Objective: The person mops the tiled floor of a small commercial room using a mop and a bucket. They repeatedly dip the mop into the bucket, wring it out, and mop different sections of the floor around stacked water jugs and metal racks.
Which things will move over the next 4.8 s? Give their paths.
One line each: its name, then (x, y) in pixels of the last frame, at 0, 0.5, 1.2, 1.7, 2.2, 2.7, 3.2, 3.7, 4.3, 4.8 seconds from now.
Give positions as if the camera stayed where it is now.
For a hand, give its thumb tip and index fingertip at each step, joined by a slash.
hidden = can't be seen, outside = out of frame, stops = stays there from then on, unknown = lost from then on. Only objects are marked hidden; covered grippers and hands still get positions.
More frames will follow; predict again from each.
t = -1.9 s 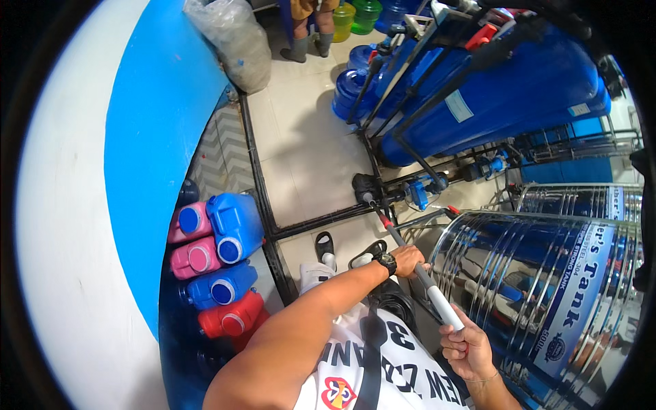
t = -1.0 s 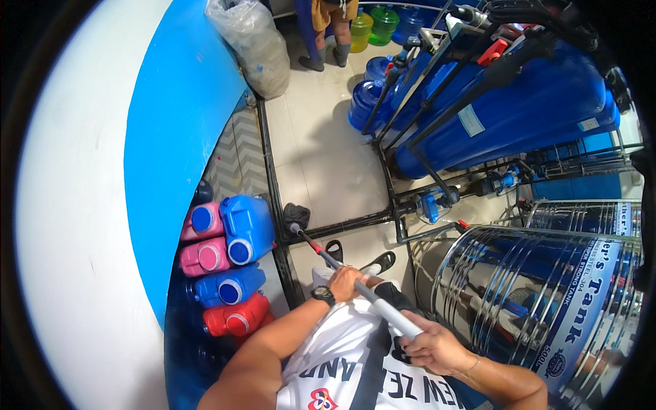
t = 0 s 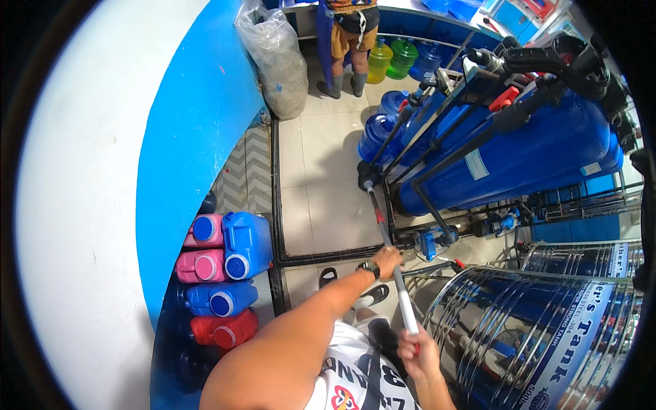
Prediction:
mop with gray and red handle: (380, 219) (345, 239) (357, 131) (354, 165) (344, 141) (334, 184) (364, 332) (405, 397) outside hidden
left hand: (402, 269)/(395, 264) (385, 288)/(375, 289) (324, 255)/(316, 244) (309, 305)/(305, 303) (294, 300)/(290, 299) (319, 297)/(314, 288) (351, 313)/(360, 299) (385, 352)/(386, 350) outside outside
right hand: (410, 337)/(408, 321) (403, 355)/(398, 340) (349, 173)/(351, 174) (374, 254)/(375, 256) (363, 216)/(364, 205) (356, 273)/(358, 274) (372, 409)/(376, 394) outside outside unknown

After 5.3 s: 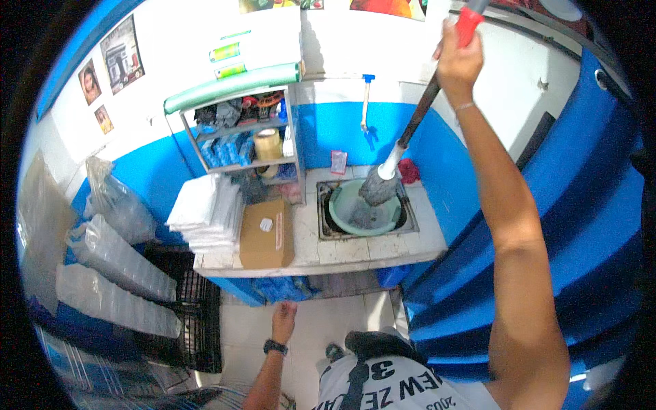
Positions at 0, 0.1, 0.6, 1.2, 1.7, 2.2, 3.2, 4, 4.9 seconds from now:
mop with gray and red handle: (466, 27) (455, 37) (422, 51) (433, 62) (412, 80) (412, 100) (408, 112) (408, 100) (420, 129)
left hand: (295, 306)/(293, 307) (311, 253)/(306, 251) (391, 152)/(381, 151) (410, 136)/(397, 137) (409, 124)/(400, 126) (410, 122)/(401, 128) (417, 128)/(415, 126) (417, 129)/(415, 133) (418, 150)/(414, 148)
right hand: (444, 21)/(446, 33) (436, 35)/(439, 44) (420, 26)/(419, 33) (451, 28)/(447, 31) (408, 59)/(409, 59) (411, 93)/(411, 86) (398, 90)/(406, 88) (392, 79)/(397, 80) (413, 105)/(418, 108)

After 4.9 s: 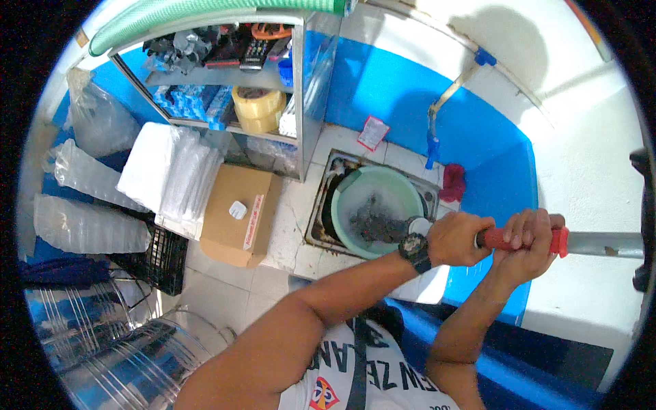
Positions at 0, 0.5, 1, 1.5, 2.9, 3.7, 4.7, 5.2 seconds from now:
mop with gray and red handle: (518, 240) (570, 240) (538, 233) (586, 305) (560, 257) (553, 230) (537, 217) (551, 231)
left hand: (490, 249)/(487, 236) (521, 256)/(511, 248) (502, 239)/(500, 226) (532, 308)/(516, 292) (510, 262)/(511, 245) (525, 242)/(515, 225) (515, 226)/(499, 213) (523, 247)/(506, 229)
right hand: (545, 214)/(545, 226) (598, 218)/(588, 236) (558, 203)/(552, 226) (590, 352)/(601, 318) (565, 241)/(564, 260) (568, 205)/(563, 224) (561, 198)/(553, 221) (564, 225)/(556, 241)

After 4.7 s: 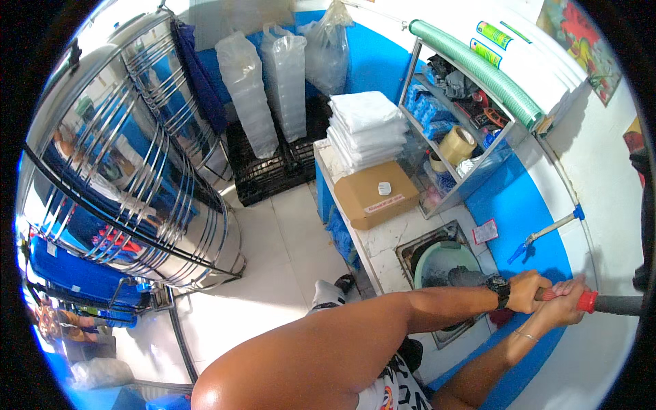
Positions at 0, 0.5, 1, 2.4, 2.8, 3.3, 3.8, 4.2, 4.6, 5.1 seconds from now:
mop with gray and red handle: (564, 297) (572, 285) (557, 239) (211, 281) (202, 313) (198, 309) (156, 306) (193, 292) (208, 291) (160, 315)
left hand: (546, 308)/(539, 296) (549, 305)/(544, 290) (460, 238)/(473, 244) (191, 297)/(189, 301) (252, 286)/(247, 281) (252, 294)/(248, 289) (194, 306)/(189, 302) (250, 284)/(249, 279) (267, 288)/(268, 280) (199, 298)/(191, 294)
right hand: (583, 276)/(574, 290) (581, 265)/(574, 279) (573, 188)/(573, 214) unknown

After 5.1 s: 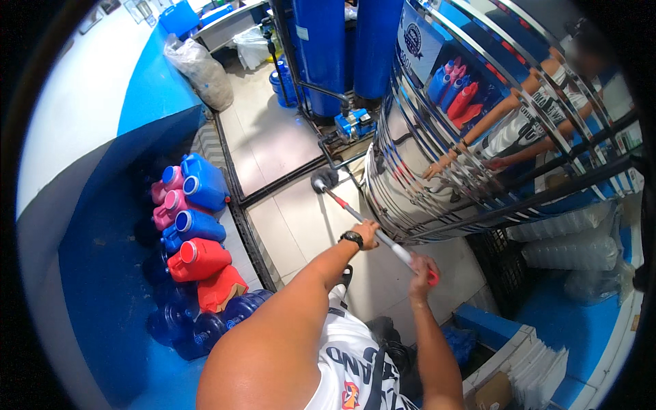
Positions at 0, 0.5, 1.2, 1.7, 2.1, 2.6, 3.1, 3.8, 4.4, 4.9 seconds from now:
mop with gray and red handle: (341, 203) (380, 257) (451, 351) (453, 339) (462, 298) (460, 339) (474, 316) (485, 290) (517, 303) (503, 281)
left hand: (378, 246)/(377, 229) (386, 287)/(388, 279) (418, 382)/(422, 380) (412, 373)/(419, 372) (426, 327)/(431, 322) (425, 366)/(430, 362) (444, 351)/(447, 349) (452, 338)/(451, 329) (484, 363)/(488, 359) (469, 304)/(473, 299)
right hand: (423, 259)/(417, 264) (417, 338)/(415, 336) outside outside (438, 389)/(435, 389) outside outside (475, 394)/(474, 391) outside (508, 351)/(506, 349)

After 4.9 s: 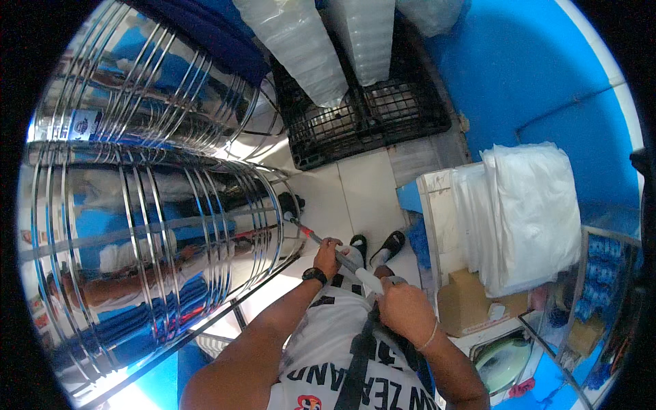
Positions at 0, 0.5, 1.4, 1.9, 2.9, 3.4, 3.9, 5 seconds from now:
mop with gray and red handle: (309, 233) (286, 202) (267, 191) (272, 179) (277, 162) (273, 175) (272, 136) (270, 130)
left hand: (344, 256)/(342, 248) (321, 234)/(318, 221) (338, 203)/(333, 194) (335, 190)/(329, 188) (328, 205)/(322, 209) (329, 191)/(322, 195) (322, 188)/(314, 190) (332, 184)/(325, 185)
right hand: (382, 303)/(389, 290) (357, 260)/(365, 257) (366, 203)/(368, 196) (368, 164)/(366, 159) (375, 120)/(361, 118) (370, 125)/(356, 123) (334, 54)/(320, 62) (310, 49)/(300, 59)

